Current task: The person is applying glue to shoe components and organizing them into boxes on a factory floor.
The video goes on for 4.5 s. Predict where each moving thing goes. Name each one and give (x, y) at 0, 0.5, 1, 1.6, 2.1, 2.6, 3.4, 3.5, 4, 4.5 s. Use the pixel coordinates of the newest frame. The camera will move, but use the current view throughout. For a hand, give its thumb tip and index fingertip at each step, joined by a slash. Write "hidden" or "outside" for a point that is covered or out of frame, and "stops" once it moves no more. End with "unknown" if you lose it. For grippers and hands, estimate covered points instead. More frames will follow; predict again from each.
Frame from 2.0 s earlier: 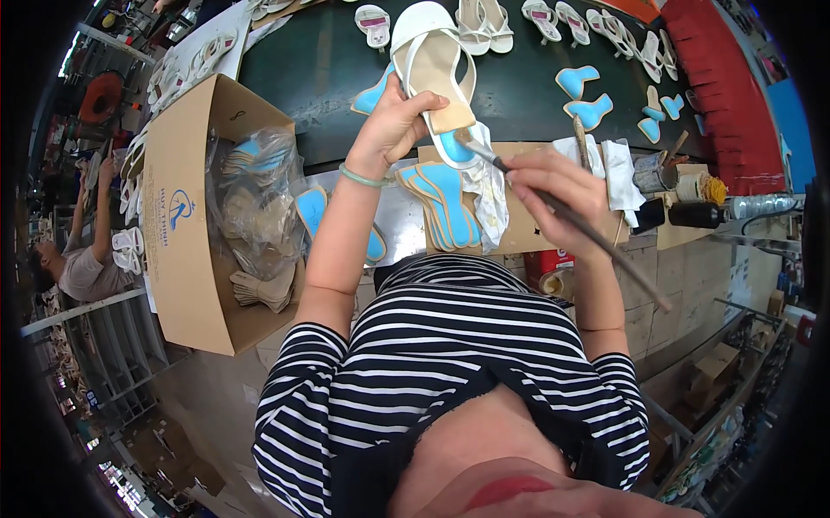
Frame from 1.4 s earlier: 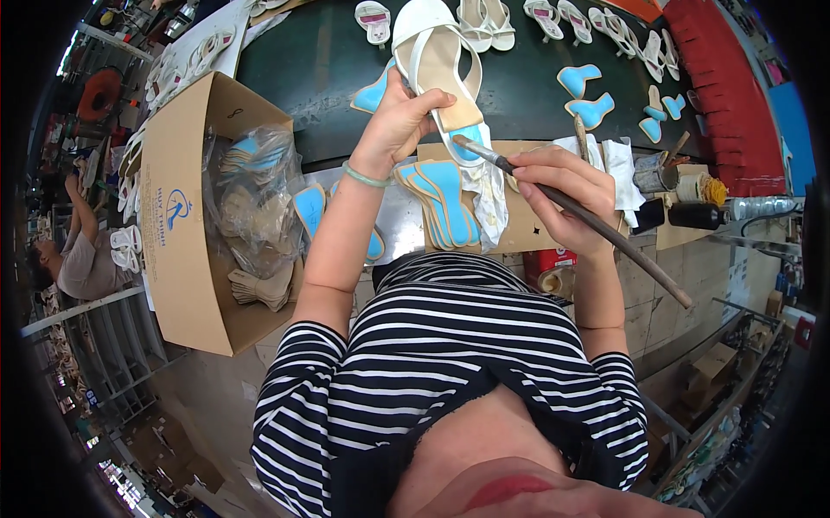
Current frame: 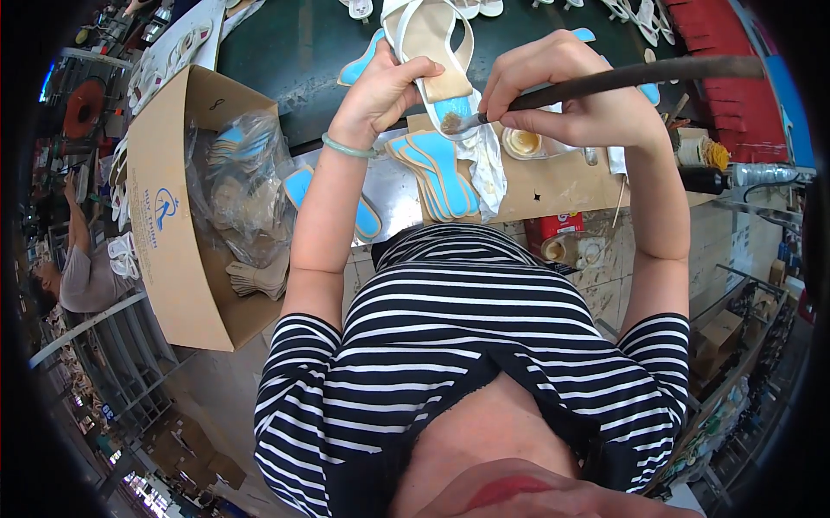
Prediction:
white strappy sandal: (432, 54) (429, 54) (432, 57) (383, 41) (356, 40) (353, 49) (359, 54) (364, 55) (366, 66) (366, 64)
long-handled glue brush: (590, 85) (578, 66) (589, 74) (608, 157) (585, 149) (570, 154) (607, 159) (596, 126) (573, 153) (552, 181)
left hand: (438, 66)/(418, 34) (438, 69)/(425, 38) (435, 74)/(425, 40) (401, 65)/(378, 34) (396, 66)/(355, 29) (388, 72)/(353, 37) (383, 68)/(344, 43) (385, 67)/(352, 45) (390, 86)/(361, 56) (394, 87)/(375, 53)
right hand: (511, 119)/(507, 113) (506, 110)/(494, 118) (516, 108)/(502, 119) (543, 132)/(545, 113) (527, 118)/(536, 104) (521, 120)/(531, 108) (573, 131)/(567, 120) (586, 112)/(572, 100) (524, 123)/(524, 115) (500, 128)/(513, 119)

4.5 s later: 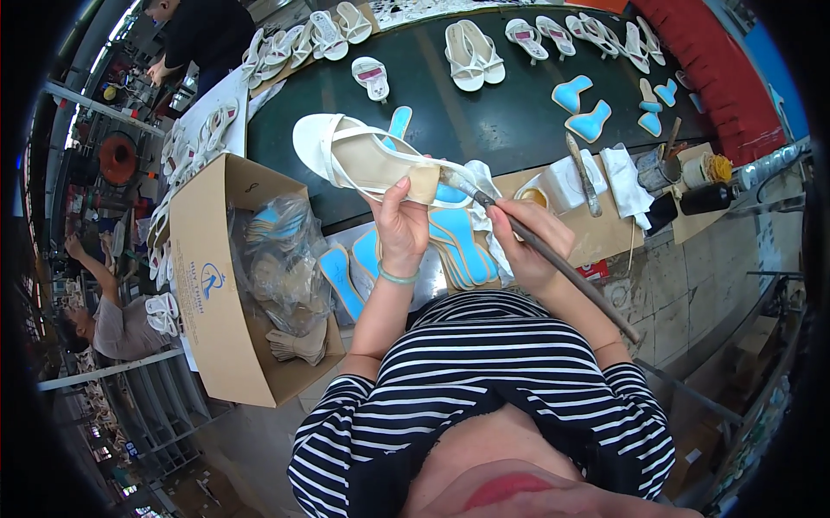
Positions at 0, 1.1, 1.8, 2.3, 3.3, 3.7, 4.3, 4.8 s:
white strappy sandal: (379, 161) (370, 162) (399, 163) (401, 189) (457, 168) (460, 175) (473, 182) (481, 184)
long-handled glue brush: (542, 249) (596, 233) (622, 185) (575, 208) (589, 132) (591, 129) (582, 132) (590, 125)
left hand: (404, 181)/(386, 149) (394, 178)/(347, 156) (407, 177)/(389, 156) (401, 199)/(398, 187) (440, 176)/(452, 149) (450, 186)/(454, 157) (456, 193)/(465, 157) (459, 196)/(473, 158)
right hand: (494, 210)/(503, 200) (555, 207)/(555, 201) (611, 170)/(600, 168) (548, 204)/(551, 201) (562, 137)/(557, 140) (534, 143)/(537, 150) (541, 156)/(542, 161) (552, 157)/(549, 152)

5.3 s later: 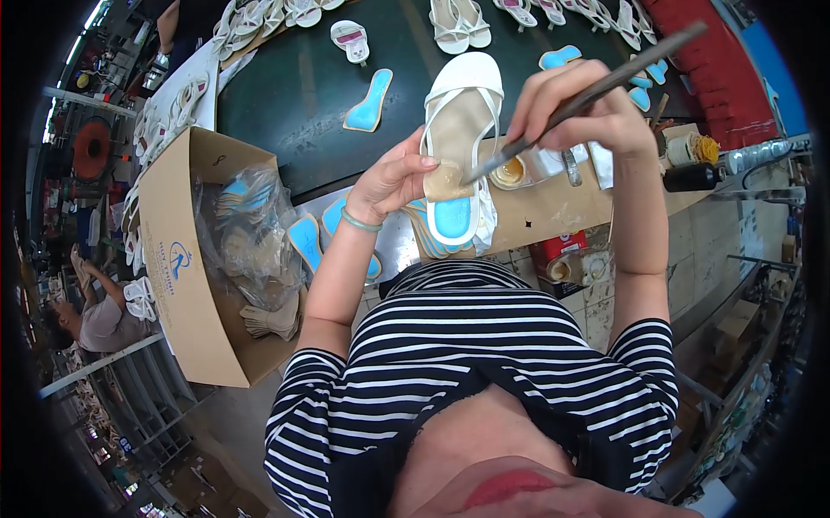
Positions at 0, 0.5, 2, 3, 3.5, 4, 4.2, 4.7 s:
white strappy sandal: (456, 148) (459, 151) (366, 135) (329, 150) stops
long-handled glue brush: (581, 100) (577, 102) (472, 111) (396, 147) (432, 95) (399, 155) (392, 162) (388, 164)
left hand: (435, 160)/(453, 121) (435, 164)/(454, 122) (378, 151)/(359, 131) (339, 154)/(325, 160) (338, 152)/(333, 141) (336, 157)/(341, 150) (333, 157)/(342, 149) (331, 149)/(341, 148)
right hand: (553, 135)/(539, 129) (552, 136)/(536, 130) (469, 155)/(464, 156) (380, 159)/(370, 149) (408, 83)/(396, 90) (361, 146)/(360, 144) (358, 152)/(356, 151) (355, 158)/(350, 157)

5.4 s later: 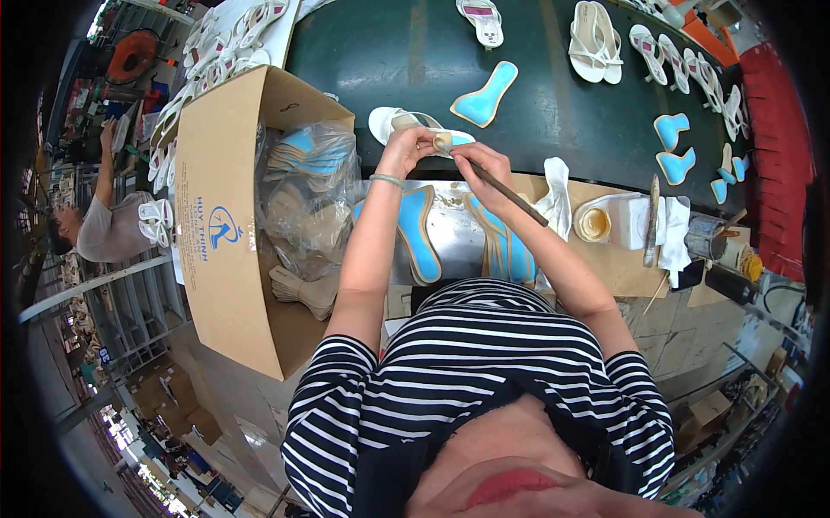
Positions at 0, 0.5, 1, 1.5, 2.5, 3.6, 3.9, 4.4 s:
long-handled glue brush: (492, 181) (516, 173) (509, 171) (527, 195) (505, 185) (518, 154) (509, 162) (599, 159)
left hand: (427, 132)/(432, 132) (428, 131)/(434, 133) (432, 133)/(437, 131) (431, 135)/(439, 134) (433, 130)/(440, 131) (437, 131)/(444, 130) (438, 132)/(446, 132) (441, 149)/(443, 152)
right hand: (459, 158)/(454, 153) (479, 150)/(473, 151) (470, 156)/(471, 158) (473, 169)/(470, 169) (474, 161)/(474, 163) (482, 142)/(479, 149) (477, 147)/(474, 153) (581, 136)/(567, 140)

